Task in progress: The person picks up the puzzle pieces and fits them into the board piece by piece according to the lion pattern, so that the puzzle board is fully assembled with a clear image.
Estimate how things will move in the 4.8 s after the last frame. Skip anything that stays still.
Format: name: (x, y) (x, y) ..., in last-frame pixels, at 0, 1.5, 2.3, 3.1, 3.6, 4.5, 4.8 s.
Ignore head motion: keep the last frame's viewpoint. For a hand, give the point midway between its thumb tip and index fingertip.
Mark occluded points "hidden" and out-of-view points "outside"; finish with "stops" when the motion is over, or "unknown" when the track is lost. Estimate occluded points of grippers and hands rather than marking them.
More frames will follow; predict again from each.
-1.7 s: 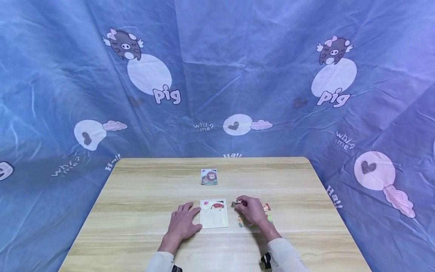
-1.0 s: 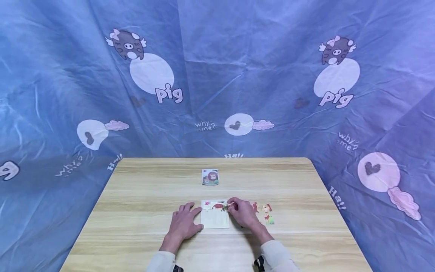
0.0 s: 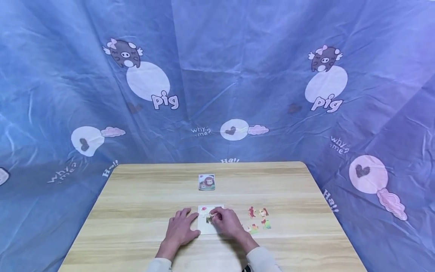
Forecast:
right hand: (216, 218) (208, 217) (208, 221) (206, 221) (210, 218) (229, 214) (236, 213)

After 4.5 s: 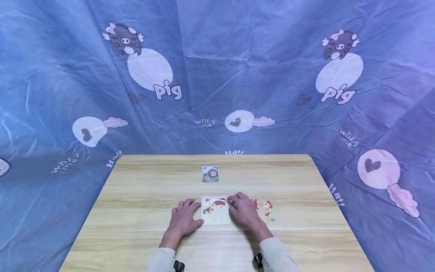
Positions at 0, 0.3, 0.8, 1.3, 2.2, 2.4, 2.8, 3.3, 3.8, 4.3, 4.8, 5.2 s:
red lion mane puzzle piece: (256, 203) (256, 203) (255, 203) (255, 204) (256, 203) (255, 202) (256, 202) (257, 202) (255, 201) (249, 203) (237, 206) (228, 209)
right hand: (232, 206) (240, 205) (251, 204) (258, 204) (260, 205) (261, 207) (261, 203) (261, 205) (260, 203) (255, 203) (243, 206) (234, 210)

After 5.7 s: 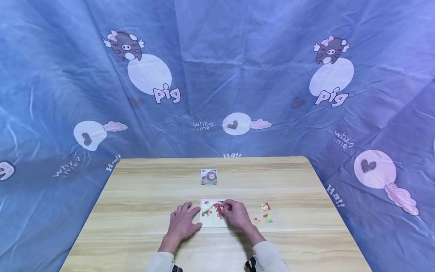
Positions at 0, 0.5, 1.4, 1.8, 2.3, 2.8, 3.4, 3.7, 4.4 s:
right hand: (227, 211) (222, 211) (219, 210) (217, 213) (216, 214) (219, 212) (234, 210) (242, 209) (261, 210)

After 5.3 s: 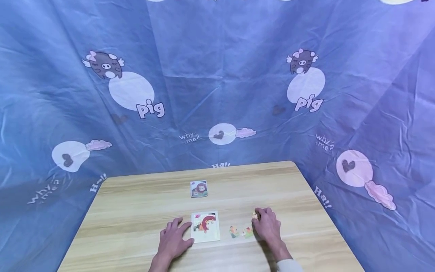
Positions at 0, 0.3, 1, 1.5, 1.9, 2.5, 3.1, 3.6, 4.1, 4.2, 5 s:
lion face puzzle piece: (255, 216) (255, 215) (254, 215) (251, 214) (242, 214) (229, 217) (216, 223) (211, 225) stops
right hand: (259, 217) (262, 217) (262, 219) (259, 216) (249, 216) (235, 218) (223, 224) (218, 226) (217, 224) stops

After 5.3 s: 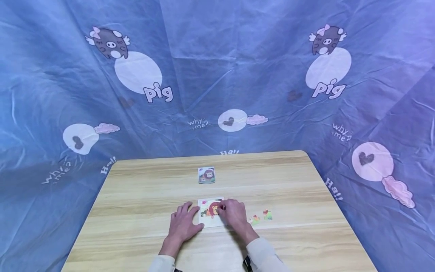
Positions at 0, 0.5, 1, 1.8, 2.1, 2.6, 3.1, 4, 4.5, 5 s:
orange lion cub puzzle piece: (240, 218) (240, 218) (240, 218) (240, 218) (240, 218) (239, 217) (239, 215) (238, 214) (238, 215) (231, 211)
right hand: (221, 212) (223, 212) (229, 214) (237, 219) (240, 222) (242, 220) (242, 220) (242, 220) (241, 220) (236, 214)

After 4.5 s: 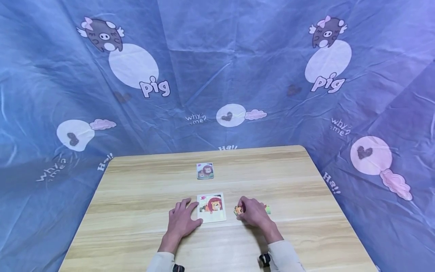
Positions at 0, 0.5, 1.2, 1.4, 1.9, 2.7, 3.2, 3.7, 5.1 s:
orange lion cub puzzle piece: (239, 211) (232, 208) (213, 212) (209, 213) (204, 214) stops
right hand: (243, 215) (237, 210) (219, 213) (214, 213) (209, 215) (209, 217) (206, 217) (217, 214) (257, 213)

